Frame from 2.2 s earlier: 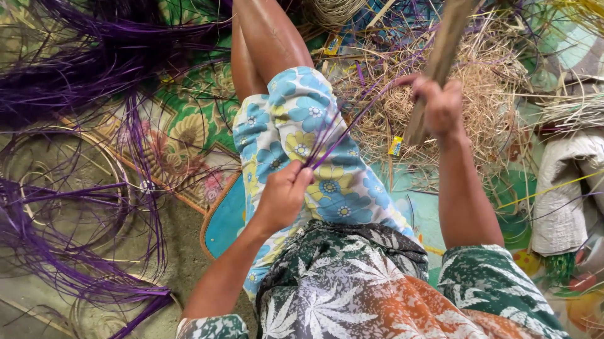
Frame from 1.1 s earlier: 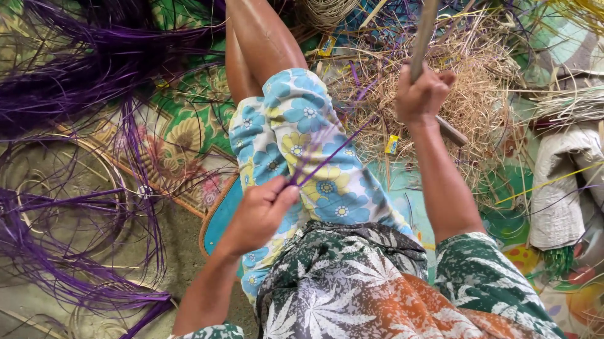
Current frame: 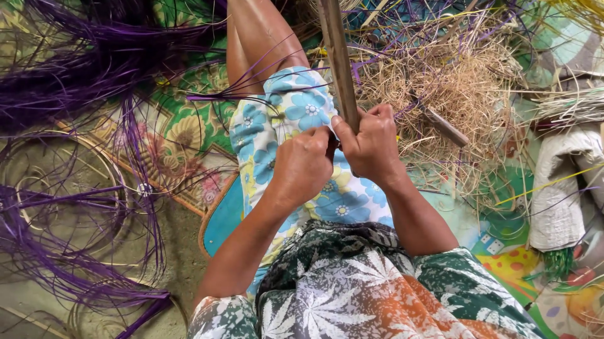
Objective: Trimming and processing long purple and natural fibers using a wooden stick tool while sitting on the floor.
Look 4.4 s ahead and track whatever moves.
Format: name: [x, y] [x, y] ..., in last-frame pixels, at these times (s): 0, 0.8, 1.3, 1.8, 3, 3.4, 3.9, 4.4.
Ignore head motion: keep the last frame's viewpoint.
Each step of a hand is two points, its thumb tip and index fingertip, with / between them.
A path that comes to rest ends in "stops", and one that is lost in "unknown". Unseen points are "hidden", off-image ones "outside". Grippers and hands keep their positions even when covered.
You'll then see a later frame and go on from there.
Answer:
wooden stick tool: [340, 66] [350, 58] [456, 35] [325, 78] [465, 43] [402, 61] [317, 130] [459, 33]
small bunch of purple fibers: [334, 141] [328, 150] [294, 189] [315, 158] [284, 197] [296, 166] [304, 162] [286, 184]
left hand: [328, 142]/[329, 146] [331, 152]/[327, 159] [297, 195]/[290, 199] [316, 165]/[314, 175] [286, 198]/[282, 208] [292, 168]/[292, 175] [299, 158]/[300, 162] [279, 189]/[279, 193]
right hand: [334, 122]/[352, 138] [339, 98]/[350, 112] [440, 50]/[436, 64] [326, 146]/[334, 145] [439, 69]/[441, 79] [373, 111]/[370, 105] [304, 137]/[312, 145] [433, 50]/[422, 61]

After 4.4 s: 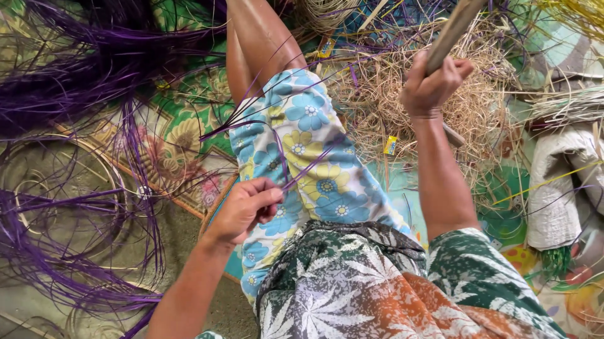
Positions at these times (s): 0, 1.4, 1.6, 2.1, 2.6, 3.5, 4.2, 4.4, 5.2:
wooden stick tool: [451, 33] [329, 53] [378, 42] [325, 73] [245, 108] [333, 58] [348, 86] [283, 114] [418, 38]
small bunch of purple fibers: [284, 189] [287, 191] [256, 201] [229, 143] [280, 174] [299, 189] [302, 184] [301, 173] [302, 220]
left hand: [278, 195]/[278, 199] [288, 193]/[285, 204] [261, 211]/[260, 221] [186, 184]/[182, 174] [294, 167]/[291, 181] [310, 191]/[306, 201] [306, 187]/[304, 196] [310, 175]/[310, 189] [298, 229]/[296, 233]
right hand: [426, 50]/[416, 62] [322, 97]/[333, 108] [365, 70]/[372, 78] [335, 111]/[339, 112] [280, 152]/[290, 152] [333, 101]/[346, 109] [342, 131]/[337, 117] [302, 164]/[311, 171] [407, 58]/[406, 68]

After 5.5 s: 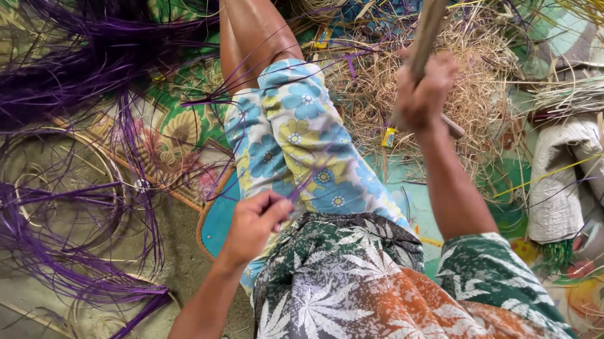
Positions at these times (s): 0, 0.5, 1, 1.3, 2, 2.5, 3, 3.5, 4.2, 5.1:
wooden stick tool: [425, 42] [345, 174] [415, 46] [447, 35] [341, 135] [319, 123] [357, 147] [320, 87] [418, 45] [301, 99]
small bunch of purple fibers: [293, 196] [307, 179] [303, 202] [263, 231] [325, 158] [324, 162] [336, 162] [328, 158] [327, 210] [323, 185]
left hand: [288, 206]/[290, 211] [304, 175]/[303, 181] [297, 203]/[296, 208] [259, 238]/[262, 241] [327, 167]/[322, 166] [332, 165]/[326, 173] [335, 156]/[333, 164] [333, 160]/[329, 161] [328, 214]/[314, 229] [331, 192]/[316, 202]
right hand: [400, 68]/[397, 83] [310, 162]/[312, 168] [380, 77]/[377, 84] [420, 57]/[412, 73] [332, 147]/[331, 152] [326, 146]/[330, 150] [340, 149]/[339, 154] [330, 144]/[343, 138] [402, 72]/[409, 82] [319, 149]/[329, 150]

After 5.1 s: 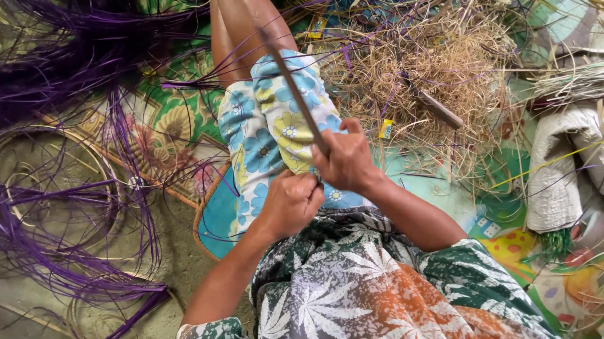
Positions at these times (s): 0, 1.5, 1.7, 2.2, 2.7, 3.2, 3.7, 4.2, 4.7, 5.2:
wooden stick tool: [295, 94] [352, 106] [397, 52] [503, 34] [284, 98] [398, 44] [367, 53] [304, 73] [387, 44] [506, 20]
small bunch of purple fibers: [319, 181] [309, 182] [311, 191] [270, 197] [314, 186] [301, 206] [248, 152] [317, 152] [335, 176] [298, 219]
left hand: [326, 187]/[312, 198] [313, 160]/[305, 178] [319, 172]/[310, 189] [268, 199]/[255, 214] [318, 187]/[314, 186] [280, 236]/[268, 253] [222, 175]/[204, 160] [320, 157]/[320, 156] [336, 180]/[334, 186] [291, 223]/[293, 226]
right hand: [314, 144]/[324, 145] [321, 139]/[324, 148] [355, 96]/[349, 110] [473, 44]/[461, 53] [313, 163]/[319, 162] [375, 79]/[383, 87] [357, 95]/[366, 104] [316, 128]/[325, 132] [370, 82]/[378, 90] [484, 38]/[478, 48]

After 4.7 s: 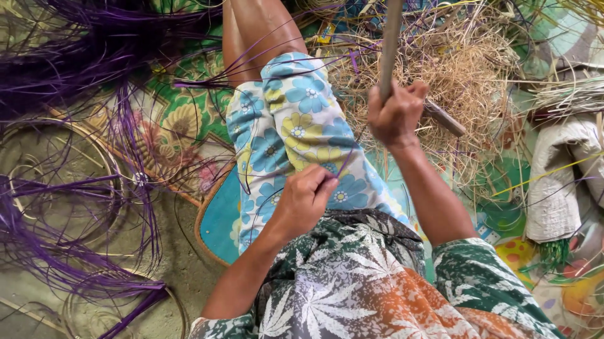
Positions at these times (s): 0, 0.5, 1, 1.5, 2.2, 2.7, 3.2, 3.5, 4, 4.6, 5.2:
wooden stick tool: [390, 47] [506, 28] [417, 97] [435, 47] [452, 32] [386, 45] [311, 47] [248, 64] [287, 54] [400, 15] [266, 72]
small bunch of purple fibers: [335, 177] [297, 219] [323, 171] [301, 201] [221, 79] [219, 89] [232, 108] [259, 115] [286, 119] [284, 174] [278, 162]
left hand: [337, 181]/[334, 186] [291, 223]/[293, 225] [315, 166]/[318, 170] [293, 204]/[293, 212] [72, 163]/[45, 151] [214, 94]/[214, 95] [234, 111]/[230, 116] [263, 112]/[256, 120] [286, 127]/[284, 132] [283, 181]/[275, 197] [282, 163]/[272, 182]
right hand: [372, 85]/[379, 92] [484, 45]/[478, 54] [341, 154]/[335, 169] [394, 81]/[390, 94] [422, 50]/[426, 53] [356, 75]/[346, 85] [292, 67]/[297, 73] [257, 104]/[274, 112] [286, 81]/[290, 92] [385, 26]/[385, 37] [288, 137]/[298, 145]

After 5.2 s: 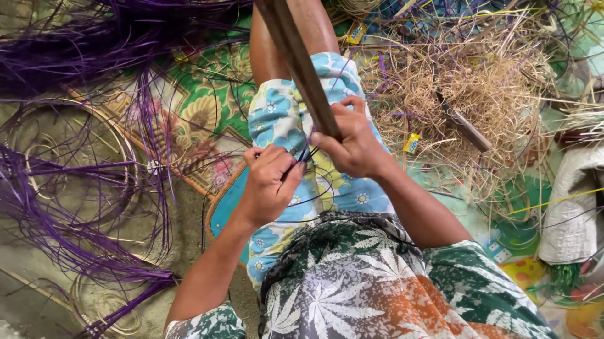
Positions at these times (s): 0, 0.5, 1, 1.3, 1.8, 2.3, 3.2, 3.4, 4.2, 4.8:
wooden stick tool: [300, 68] [270, 79] [403, 38] [444, 37] [287, 78] [403, 77] [275, 87] [302, 75] [441, 48] [388, 72]
small bunch of purple fibers: [302, 158] [292, 153] [311, 186] [293, 197] [296, 166] [301, 156] [293, 158] [303, 157] [279, 205] [361, 138]
left hand: [306, 160]/[293, 178] [299, 150]/[288, 173] [312, 190]/[301, 206] [296, 202]/[285, 218] [306, 168]/[288, 189] [304, 157]/[293, 180] [302, 156]/[293, 176] [310, 157]/[298, 177] [276, 209]/[264, 227] [357, 139]/[355, 137]
right hand: [314, 135]/[322, 144] [289, 131]/[302, 143] [384, 59]/[378, 73] [424, 54]/[422, 69] [295, 157]/[292, 159] [340, 140]/[336, 146] [291, 145]/[301, 153] [304, 128]/[314, 138] [420, 62]/[415, 79] [374, 111]/[379, 131]

